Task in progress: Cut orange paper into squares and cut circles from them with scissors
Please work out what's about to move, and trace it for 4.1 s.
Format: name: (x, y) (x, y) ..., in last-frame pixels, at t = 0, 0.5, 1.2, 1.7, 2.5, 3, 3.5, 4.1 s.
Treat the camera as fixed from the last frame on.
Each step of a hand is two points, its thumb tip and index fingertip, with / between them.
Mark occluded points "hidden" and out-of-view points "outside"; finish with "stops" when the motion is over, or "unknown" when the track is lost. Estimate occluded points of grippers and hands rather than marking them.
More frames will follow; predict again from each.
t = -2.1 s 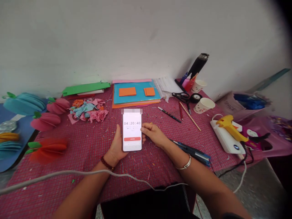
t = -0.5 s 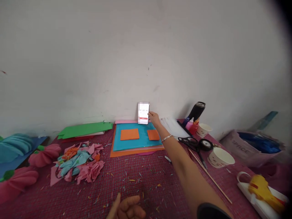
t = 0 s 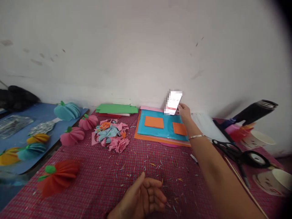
pile of colored paper scraps: (111, 134) (111, 134) (113, 132) (116, 130) (122, 152) (123, 155) (125, 163) (123, 147)
left hand: (146, 172)/(161, 186) (127, 165)/(133, 168) (106, 126)/(102, 124) (112, 125)/(116, 126) (117, 147)/(124, 151) (121, 147)/(124, 149) (121, 149)/(124, 142) (119, 135)/(125, 139)
right hand: (179, 103)/(177, 103) (136, 140)/(141, 119) (117, 128)/(123, 120) (119, 125)/(118, 125) (123, 144)/(123, 145) (123, 151)/(119, 146) (116, 196)/(120, 152) (114, 163)/(117, 135)

